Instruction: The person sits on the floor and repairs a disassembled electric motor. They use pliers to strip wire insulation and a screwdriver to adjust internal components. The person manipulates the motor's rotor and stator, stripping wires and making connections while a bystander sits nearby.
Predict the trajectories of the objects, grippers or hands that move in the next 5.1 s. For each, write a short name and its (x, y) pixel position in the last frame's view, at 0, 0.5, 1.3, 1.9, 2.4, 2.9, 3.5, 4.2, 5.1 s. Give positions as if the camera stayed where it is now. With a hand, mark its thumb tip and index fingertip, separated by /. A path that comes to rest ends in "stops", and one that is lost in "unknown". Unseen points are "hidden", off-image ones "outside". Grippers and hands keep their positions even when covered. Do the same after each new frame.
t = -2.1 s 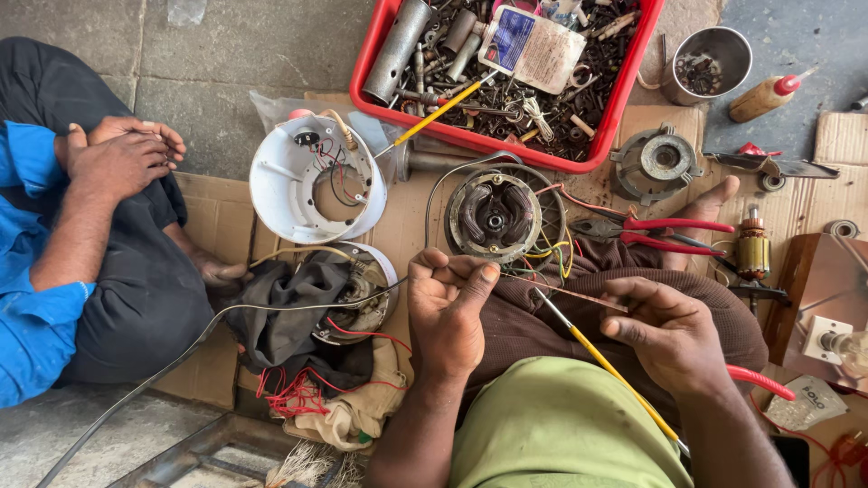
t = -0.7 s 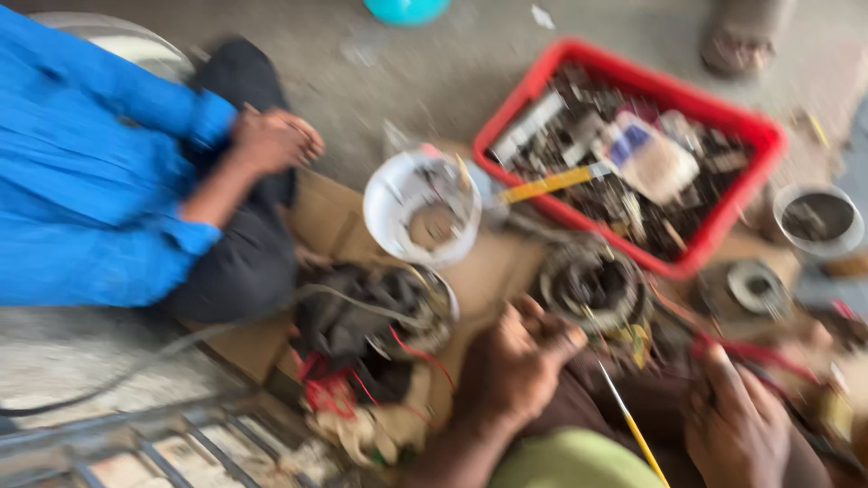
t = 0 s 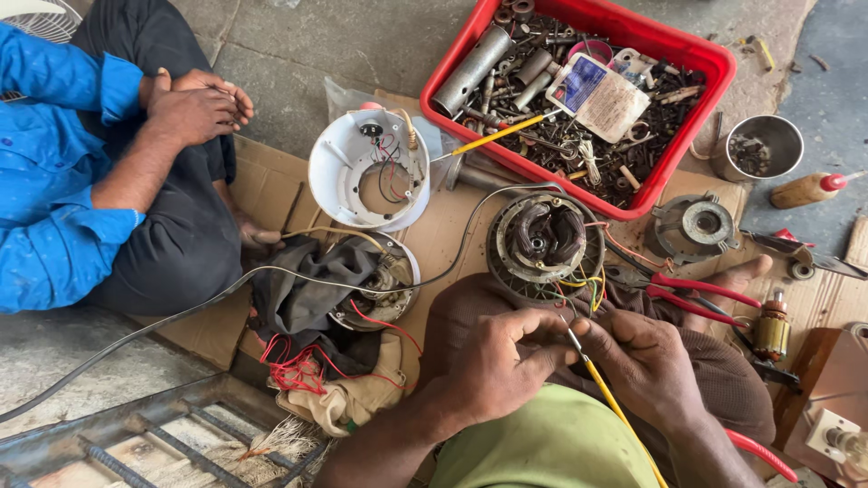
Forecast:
thin reddish lead wire: (570, 323) (558, 286) (525, 229) (583, 225) (552, 225) (551, 223) (549, 222) (550, 221) (559, 210)
left hand: (576, 355)/(572, 331) (519, 302)/(517, 290) (498, 246)/(498, 238) (535, 236)/(536, 225) (540, 231)/(536, 196) (541, 229)/(535, 195) (539, 229)/(534, 196) (543, 228)/(534, 203) (547, 217)/(541, 212)
right hand: (583, 333)/(587, 351) (604, 263)/(604, 252) (563, 241)/(537, 215) (601, 231)/(594, 202) (563, 238)/(560, 211) (561, 233)/(557, 205) (562, 237)/(556, 202) (564, 231)/(564, 213) (574, 236)/(575, 206)

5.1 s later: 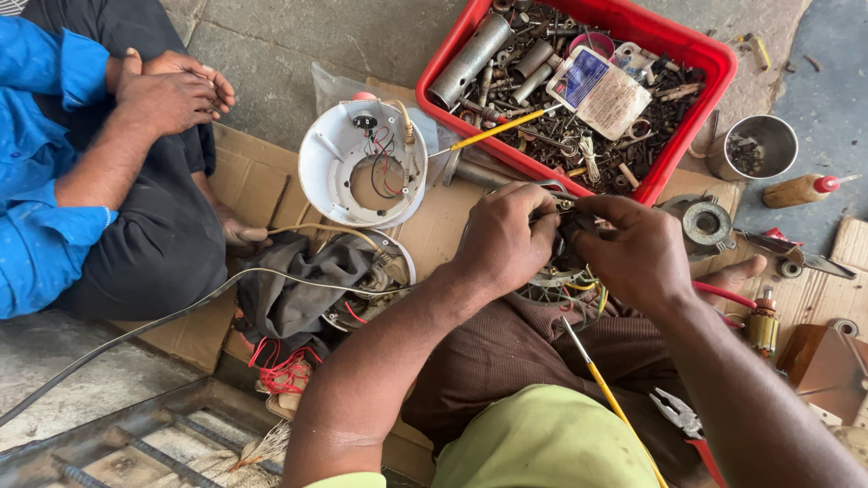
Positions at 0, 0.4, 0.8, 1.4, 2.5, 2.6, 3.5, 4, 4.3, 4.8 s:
thin reddish lead wire: (564, 211) (576, 201) (585, 188) (618, 179) (615, 179) (614, 180) (610, 180) (614, 182) (611, 181) (603, 183)
right hand: (578, 238)/(579, 206) (586, 221)/(568, 185) (587, 229)/(584, 197) (573, 238)/(577, 213) (562, 233)/(564, 215) (561, 232)/(564, 216) (560, 227)/(562, 218) (561, 225)/(564, 218) (560, 223)/(562, 217) (559, 216)/(561, 212)

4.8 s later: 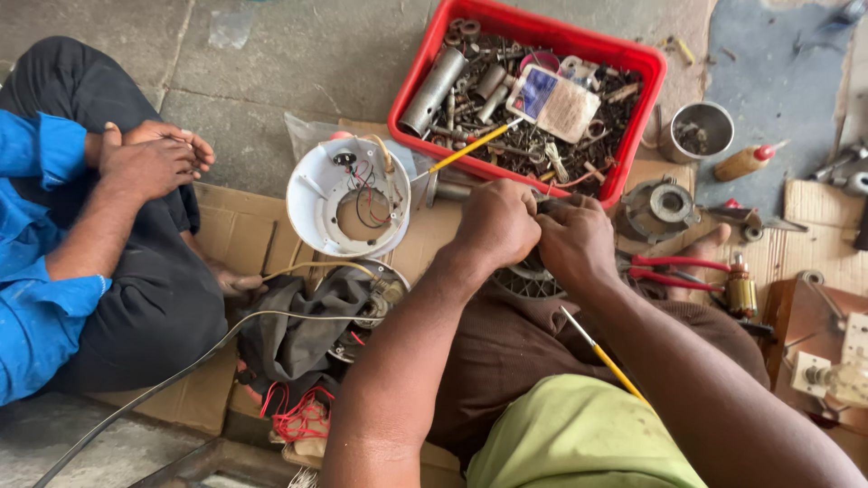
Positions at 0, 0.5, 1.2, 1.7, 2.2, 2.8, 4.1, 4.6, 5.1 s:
thin reddish lead wire: (575, 182) (576, 177) (587, 176) (593, 176) (589, 176) (557, 176) hidden hidden (573, 188)
left hand: (531, 221)/(533, 217) (528, 211)/(533, 214) (529, 208)/(515, 204) (532, 207)/(515, 201) (529, 208)/(516, 210) (536, 205)/(519, 198) (543, 212)/(528, 204) (543, 211)/(525, 198) (546, 210)/(524, 193)
right hand: (542, 218)/(542, 214) (555, 235)/(551, 213) (552, 232)/(550, 211) (551, 233)/(547, 210) (552, 234)/(549, 213) (562, 230)/(551, 213) (568, 234)/(557, 223) (564, 225)/(560, 216) (564, 225)/(557, 220)

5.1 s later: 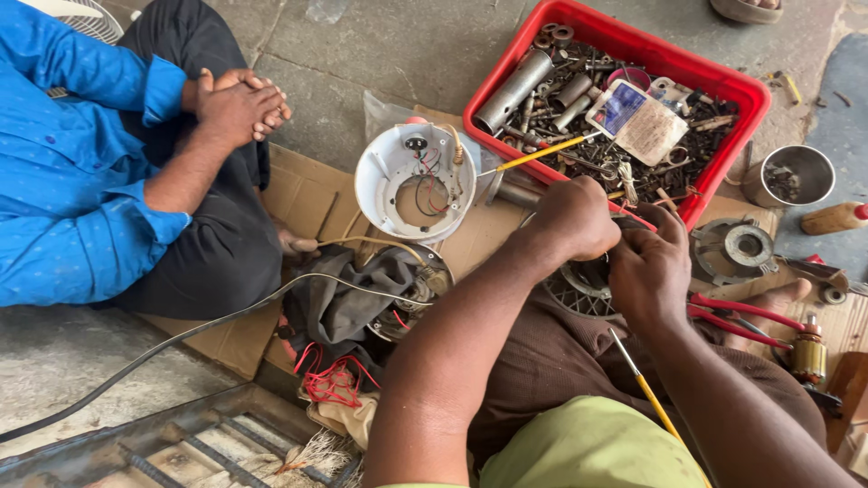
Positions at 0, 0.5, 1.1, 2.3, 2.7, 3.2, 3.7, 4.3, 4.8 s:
motor stator assembly: (597, 262) (601, 262) (597, 257) (597, 256) (601, 260) (607, 254) (625, 260) (650, 271) (647, 271)
thin reddish lead wire: (637, 206) (643, 206) (634, 204) (630, 205) (639, 206) (646, 204) (660, 192) (709, 201) (706, 201)
red-handled combination pliers: (745, 438) (745, 438) (745, 438) (745, 438) (745, 438) (737, 459) (746, 428) (686, 403) (665, 390)
left hand: (604, 224)/(584, 203) (608, 226)/(593, 210) (593, 225)/(585, 219) (591, 226)/(584, 216) (591, 229)/(583, 223) (590, 238)/(590, 235) (614, 255)/(616, 240) (645, 306)/(643, 298) (641, 305)/(636, 297)
right hand: (620, 241)/(614, 236) (633, 243)/(619, 239) (621, 249)/(622, 230) (620, 249)/(613, 233) (627, 250)/(621, 232) outside outside/(744, 467) (708, 465)/(686, 434) (686, 450)/(660, 409)

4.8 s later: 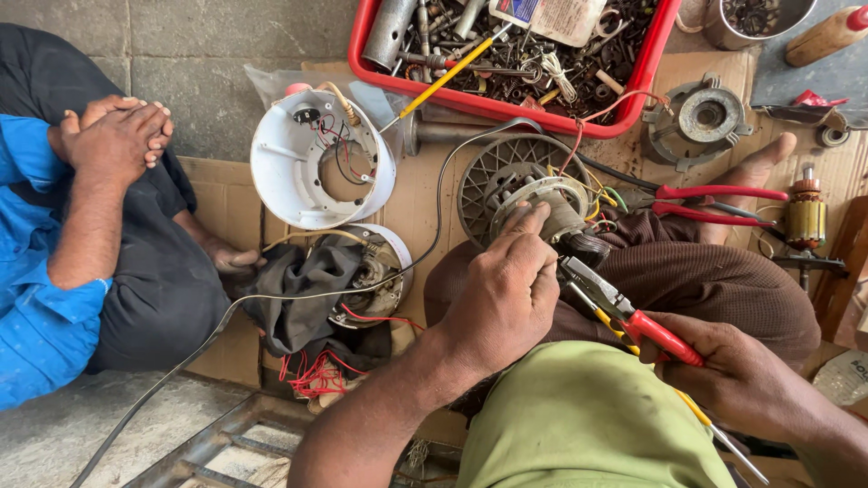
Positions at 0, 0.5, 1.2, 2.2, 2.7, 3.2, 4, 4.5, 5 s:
motor stator assembly: (551, 220) (549, 217) (548, 220) (551, 220) (551, 217) (547, 215) (544, 215) (538, 218) (541, 202)
thin reddish lead wire: (599, 114) (594, 111) (593, 114) (595, 115) (595, 114) (589, 117) (583, 118) (578, 121) (599, 109)
red-handled combination pliers: (627, 314) (622, 304) (621, 304) (631, 308) (635, 298) (632, 290) (636, 288) (638, 293) (694, 349)
left hand: (552, 260)/(543, 255) (550, 261)/(541, 253) (546, 261)/(537, 256) (547, 259)/(536, 250) (548, 253)/(541, 247) (548, 249)/(542, 243) (548, 253)/(541, 244) (542, 256)/(535, 247) (533, 252)/(529, 234)
right hand: (655, 372)/(626, 332) (652, 361)/(625, 333) (661, 363)/(642, 343) (667, 370)/(639, 317) (659, 366)/(653, 309) (667, 357)/(651, 297) (691, 341)/(662, 315) (716, 359)/(686, 340) (742, 412)/(725, 391)

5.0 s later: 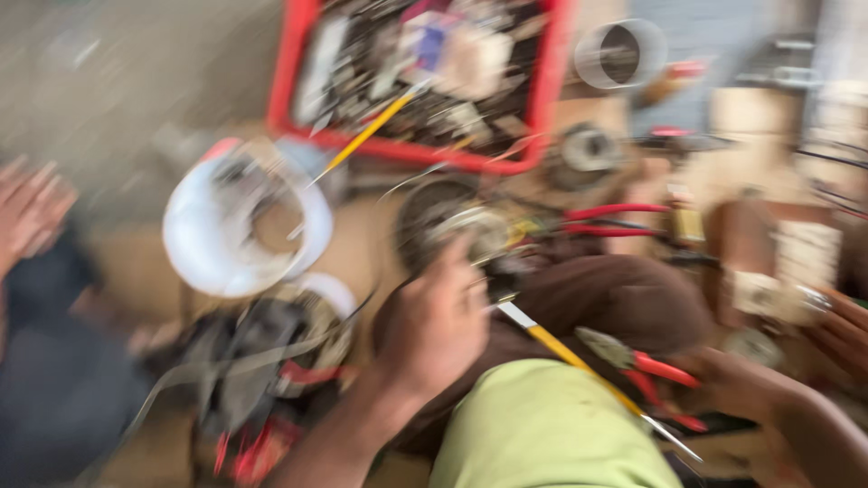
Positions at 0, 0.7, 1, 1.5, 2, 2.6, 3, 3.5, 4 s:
motor stator assembly: (477, 244) (492, 233) (490, 240) stops
thin reddish lead wire: (513, 161) (535, 145) (515, 152) (519, 153) (524, 151) (514, 158) (507, 161) stops
red-handled combination pliers: (629, 361) (662, 365) stops
left hand: (477, 289)/(471, 273) (485, 277)/(481, 226) (492, 270)/(485, 248) (491, 271)/(484, 267) (494, 271)/(487, 261) (485, 265)/(480, 225) stops
right hand: (680, 412)/(663, 396) (533, 295)/(530, 272) (526, 286)/(524, 264) (511, 281)/(508, 265) (514, 267)/(508, 278) (509, 274)/(509, 259) (507, 276)/(502, 261) (505, 274)/(504, 255) (514, 277)/(514, 257)

